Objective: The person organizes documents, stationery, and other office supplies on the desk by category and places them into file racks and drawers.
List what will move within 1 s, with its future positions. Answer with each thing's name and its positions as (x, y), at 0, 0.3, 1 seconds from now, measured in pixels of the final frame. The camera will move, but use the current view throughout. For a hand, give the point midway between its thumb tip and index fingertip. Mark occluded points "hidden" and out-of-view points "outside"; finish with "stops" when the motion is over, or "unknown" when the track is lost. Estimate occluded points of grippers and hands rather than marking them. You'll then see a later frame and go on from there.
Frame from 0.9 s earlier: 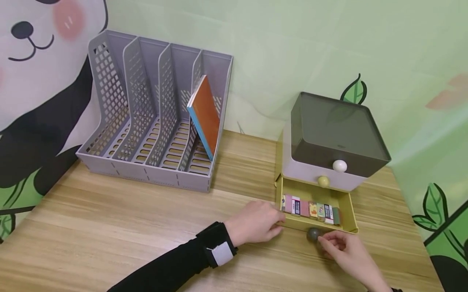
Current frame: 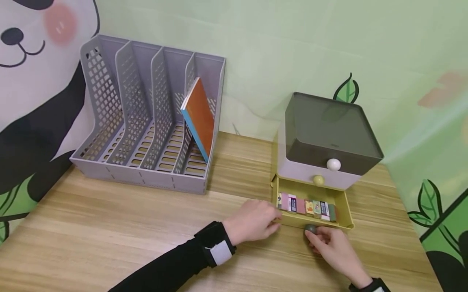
yellow drawer with dark knob: (312, 208) (311, 202) (309, 189)
left hand: (272, 219) (273, 208) (276, 192)
right hand: (299, 229) (298, 220) (301, 192)

